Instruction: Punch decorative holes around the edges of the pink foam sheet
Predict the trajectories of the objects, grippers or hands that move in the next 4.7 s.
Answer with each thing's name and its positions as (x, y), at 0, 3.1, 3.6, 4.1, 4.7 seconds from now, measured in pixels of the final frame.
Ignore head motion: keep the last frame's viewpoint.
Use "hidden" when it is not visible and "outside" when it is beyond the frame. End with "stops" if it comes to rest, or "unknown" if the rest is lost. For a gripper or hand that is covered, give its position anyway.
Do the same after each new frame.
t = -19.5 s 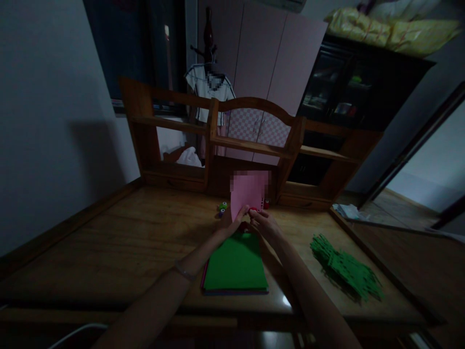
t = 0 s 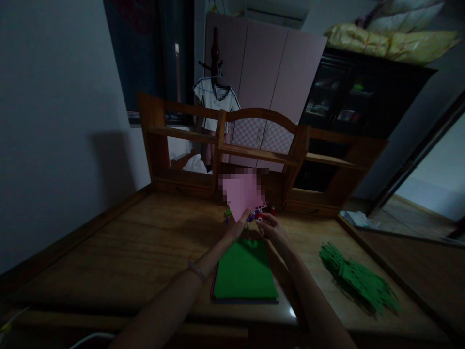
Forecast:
pink foam sheet: (243, 196) hidden hidden (248, 198) (252, 198)

